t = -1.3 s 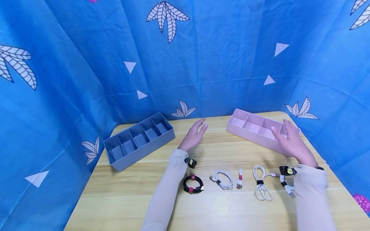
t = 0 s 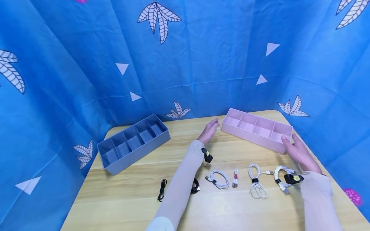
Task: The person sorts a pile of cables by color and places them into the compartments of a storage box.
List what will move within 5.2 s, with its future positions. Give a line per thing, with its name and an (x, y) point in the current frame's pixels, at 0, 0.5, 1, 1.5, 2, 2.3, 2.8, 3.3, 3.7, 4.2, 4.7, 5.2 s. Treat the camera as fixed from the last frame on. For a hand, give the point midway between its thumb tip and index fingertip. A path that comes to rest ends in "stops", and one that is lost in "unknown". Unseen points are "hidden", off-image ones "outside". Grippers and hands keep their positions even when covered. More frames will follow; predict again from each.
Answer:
pink four-compartment storage box: (257, 130) (257, 130) (257, 130) (256, 130) (253, 130) (250, 131) (247, 131) (247, 131) (246, 131) (242, 131) (238, 132) (235, 132)
left hand: (217, 120) (219, 122) (221, 122) (222, 123) (219, 124) (216, 125) (213, 127) (214, 124) (212, 125) (210, 127) (207, 130) (204, 133)
right hand: (289, 134) (287, 136) (284, 138) (286, 138) (283, 137) (280, 136) (277, 137) (277, 136) (275, 136) (272, 135) (268, 135) (266, 134)

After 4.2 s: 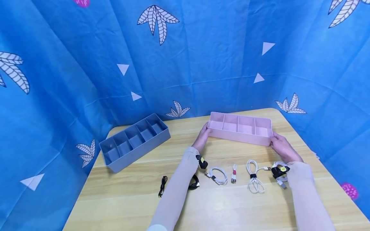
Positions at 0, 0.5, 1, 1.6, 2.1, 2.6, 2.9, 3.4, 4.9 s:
pink four-compartment storage box: (240, 129) (236, 130) (234, 130) (230, 132) (229, 133) stops
left hand: (209, 125) (206, 128) (203, 131) (200, 135) (198, 137) unknown
right hand: (270, 132) (266, 132) (263, 131) (261, 131) (258, 131) (258, 132) (257, 132) (257, 132) (256, 123)

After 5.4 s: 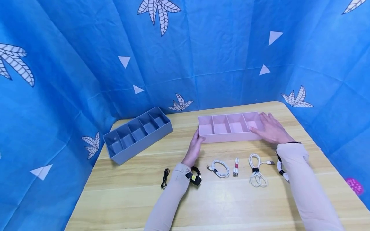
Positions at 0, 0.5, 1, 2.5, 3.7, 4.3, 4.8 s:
left hand: (198, 132) (199, 131) (199, 131) (199, 132) (198, 131) (189, 137) (178, 148)

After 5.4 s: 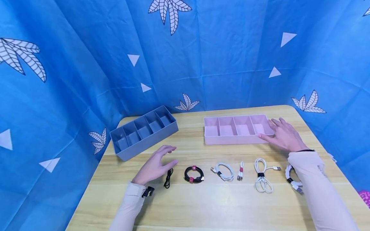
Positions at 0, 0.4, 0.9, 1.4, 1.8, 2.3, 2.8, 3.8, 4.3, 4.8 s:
left hand: (174, 155) (170, 160) (168, 168) (166, 174) (166, 177) (165, 178) (166, 178) (167, 178) (168, 175) (168, 172)

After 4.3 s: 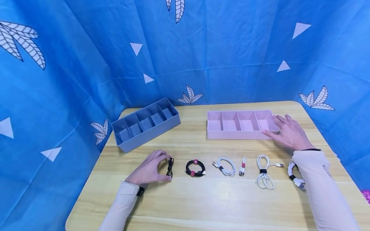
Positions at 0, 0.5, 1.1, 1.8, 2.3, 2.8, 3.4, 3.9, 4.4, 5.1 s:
small black bundled cable: (170, 167) (170, 165) (171, 162) (175, 156) (176, 155) (175, 156) (177, 153) (180, 150) (182, 146) (186, 142)
left hand: (170, 169) (170, 166) (170, 163) (173, 157) (175, 156) (174, 156) (176, 154) (178, 150) (180, 147) (184, 143)

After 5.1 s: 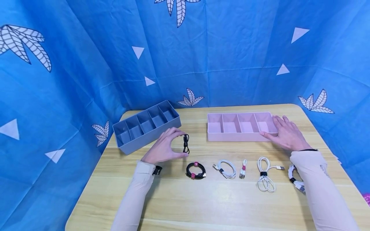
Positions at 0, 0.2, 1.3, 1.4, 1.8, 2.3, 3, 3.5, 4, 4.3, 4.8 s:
small black bundled cable: (186, 144) (187, 142) (191, 137) (193, 136) (194, 134) (198, 131) (202, 127) (204, 125) (206, 123) stops
left hand: (185, 144) (186, 143) (191, 137) (192, 137) (194, 134) (197, 131) (201, 127) (203, 126) (205, 124) (206, 123) (208, 123)

